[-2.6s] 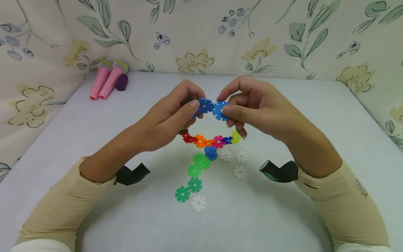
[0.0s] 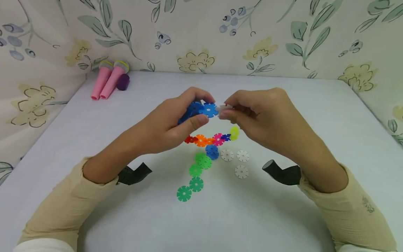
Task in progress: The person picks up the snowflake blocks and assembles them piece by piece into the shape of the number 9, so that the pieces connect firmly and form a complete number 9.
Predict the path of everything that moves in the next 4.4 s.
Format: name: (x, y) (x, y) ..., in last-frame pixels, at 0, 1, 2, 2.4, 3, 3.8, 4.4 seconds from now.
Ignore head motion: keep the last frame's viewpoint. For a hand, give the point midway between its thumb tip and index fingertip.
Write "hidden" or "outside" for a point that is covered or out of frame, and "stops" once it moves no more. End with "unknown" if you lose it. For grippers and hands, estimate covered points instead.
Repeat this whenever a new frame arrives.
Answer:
multicolored snowflake block assembly: (200, 141) (188, 143) (199, 148) (203, 149) (210, 150) (196, 137) (196, 139)
blue snowflake block: (210, 110) (190, 112) (188, 107) (192, 107) (196, 117) (181, 102) (180, 101)
white snowflake block: (224, 107) (204, 115) (207, 107) (210, 106) (208, 110) (192, 95) (191, 95)
white snowflake block: (227, 155) (227, 155) (222, 115) (221, 111) (220, 113) (206, 100) (205, 100)
left hand: (210, 112) (202, 116) (205, 106) (208, 106) (216, 115) (204, 101) (203, 101)
right hand: (228, 118) (232, 148) (223, 114) (223, 110) (222, 109) (244, 157) (234, 136)

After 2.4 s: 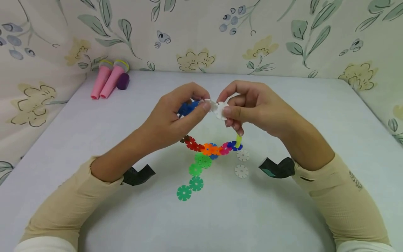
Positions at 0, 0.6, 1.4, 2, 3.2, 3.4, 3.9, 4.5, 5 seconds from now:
multicolored snowflake block assembly: (203, 148) (210, 149) (196, 136) (196, 138) (206, 131) (209, 126) (218, 128) (217, 123) (219, 131)
blue snowflake block: (191, 106) (196, 116) (181, 101) (179, 101) hidden hidden hidden hidden hidden
white snowflake block: (210, 105) (208, 109) (192, 94) (190, 94) (182, 79) (180, 75) (186, 90) (186, 88) (189, 92)
white snowflake block: (221, 111) (220, 112) (206, 99) (205, 99) (196, 77) (193, 74) (199, 83) (199, 82) (201, 84)
white snowflake block: (243, 155) (243, 155) (243, 155) hidden (211, 74) (207, 69) (210, 75) stops
left hand: (208, 105) (216, 114) (204, 100) (203, 100) (196, 81) (191, 76) (199, 80) (198, 79) (202, 83)
right hand: (223, 109) (222, 108) (244, 156) (234, 135) (226, 91) (232, 96) (232, 87) (235, 82) (231, 85)

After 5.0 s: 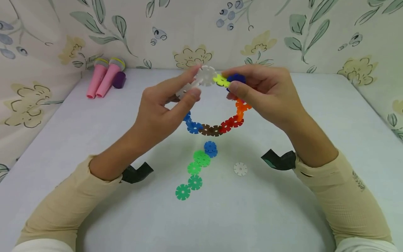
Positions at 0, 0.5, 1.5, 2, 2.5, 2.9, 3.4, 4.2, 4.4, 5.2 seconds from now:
multicolored snowflake block assembly: (216, 130) (215, 137) (175, 120) (179, 131) (192, 129) (198, 140) (198, 145) (179, 128) (179, 129) (182, 133)
white snowflake block: (207, 76) (212, 81) (207, 99) (209, 106) hidden hidden hidden hidden hidden hidden
white snowflake block: (240, 169) (240, 169) (240, 169) (240, 169) (240, 169) (240, 169) (240, 169) (238, 171) (239, 171) (220, 105)
blue snowflake block: (210, 147) (210, 147) (209, 148) (226, 129) (225, 106) (223, 117) (220, 118) (194, 101) (194, 102) (201, 106)
left hand: (197, 81) (202, 86) (190, 91) (189, 93) (199, 106) (206, 121) (206, 118) (197, 103) (197, 103) (202, 109)
right hand: (228, 83) (228, 87) (207, 153) (223, 130) (224, 102) (221, 113) (222, 108) (239, 171) (239, 171) (223, 111)

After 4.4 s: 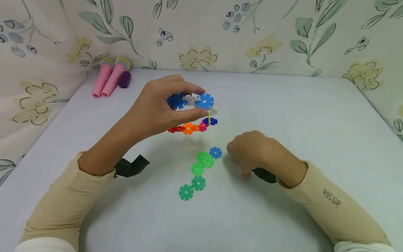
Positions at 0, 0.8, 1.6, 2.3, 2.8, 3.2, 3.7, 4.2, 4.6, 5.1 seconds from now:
multicolored snowflake block assembly: (186, 129) (189, 133) (186, 133) (188, 144) (191, 148) (197, 141) (200, 144) (192, 138) (182, 138) (181, 135)
white snowflake block: (244, 172) (229, 106) (223, 105) (209, 89) (210, 86) (216, 89) (221, 100) (214, 98) (181, 85) (183, 92)
blue snowflake block: (205, 102) (209, 106) (207, 106) (197, 94) (199, 92) (203, 94) (208, 103) (199, 101) hidden hidden
blue snowflake block: (215, 153) (215, 153) (215, 153) (215, 152) (217, 131) (236, 96) (234, 107) (224, 106) (197, 89) (198, 98)
light green snowflake block: (208, 161) (208, 161) (208, 161) (208, 161) (208, 161) (208, 161) (208, 161) (208, 161) (208, 161) (213, 139)
left hand: (204, 104) (209, 109) (205, 108) (198, 92) (201, 88) (205, 92) (214, 101) (205, 100) (185, 85) (194, 100)
right hand: (243, 173) (230, 112) (218, 117) (215, 152) (219, 127) (236, 93) (233, 103) (225, 97) (211, 147) (214, 140)

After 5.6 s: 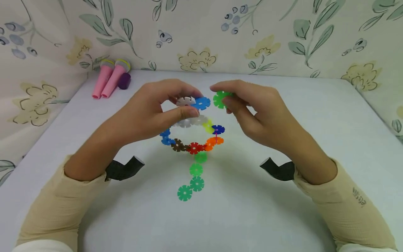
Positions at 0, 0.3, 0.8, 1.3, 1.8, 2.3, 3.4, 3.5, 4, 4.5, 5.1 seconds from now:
multicolored snowflake block assembly: (193, 148) (196, 155) (199, 153) (200, 153) (170, 146) (175, 149) (185, 152) (183, 154) (185, 156) (190, 155) (192, 153)
white snowflake block: (186, 102) (187, 105) (189, 108) (186, 111) (159, 87) hidden hidden hidden hidden hidden hidden
blue snowflake block: (201, 103) (202, 106) (204, 109) (201, 110) (172, 89) (178, 104) (192, 112) (193, 114) (194, 115) (195, 114) (196, 109)
light green snowflake block: (222, 99) (218, 103) (216, 106) (211, 108) (188, 88) (193, 105) (206, 114) (207, 116) (209, 115) (211, 114) (211, 109)
light green snowflake block: (201, 157) (201, 157) (201, 157) (201, 157) (201, 157) (210, 161) (225, 114) (226, 116) (228, 119) (228, 116) (225, 112)
left hand: (196, 107) (199, 110) (200, 113) (198, 114) (178, 89) (185, 108) (201, 117) (203, 120) (204, 121) (205, 120) (205, 114)
right hand: (219, 98) (216, 100) (215, 103) (206, 108) (208, 138) (210, 162) (224, 111) (224, 113) (227, 116) (226, 113) (222, 104)

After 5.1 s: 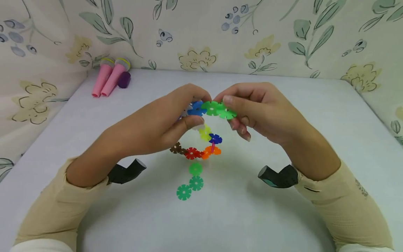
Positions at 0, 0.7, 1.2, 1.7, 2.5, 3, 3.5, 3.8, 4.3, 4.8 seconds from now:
multicolored snowflake block assembly: (191, 153) (177, 127) (173, 123) (174, 120) (183, 128) (186, 125) (174, 118) (175, 122) (184, 119) (190, 123)
blue snowflake block: (196, 109) (176, 100) (173, 98) (169, 95) (178, 105) (179, 103) hidden hidden hidden hidden
light green snowflake block: (212, 109) (190, 95) (186, 94) (182, 89) (195, 101) (194, 98) (177, 90) (175, 93) hidden hidden
light green snowflake block: (225, 112) (207, 93) (203, 94) (198, 89) (209, 101) (210, 99) (191, 90) (190, 93) (190, 82) (202, 91)
light green snowflake block: (196, 169) (196, 169) (197, 172) (211, 146) (222, 101) (224, 98) (205, 88) (204, 93) (199, 78) (211, 88)
teal green snowflake block: (196, 183) (196, 183) (196, 183) (196, 183) (196, 183) (196, 183) (196, 183) (197, 186) (228, 100) (231, 95)
left hand: (205, 113) (187, 87) (184, 87) (188, 96) (204, 104) (200, 102) (185, 94) (190, 97) (193, 83) (202, 90)
right hand: (222, 103) (195, 167) (191, 178) (207, 151) (219, 103) (220, 95) (199, 182) (195, 190) (227, 103) (234, 89)

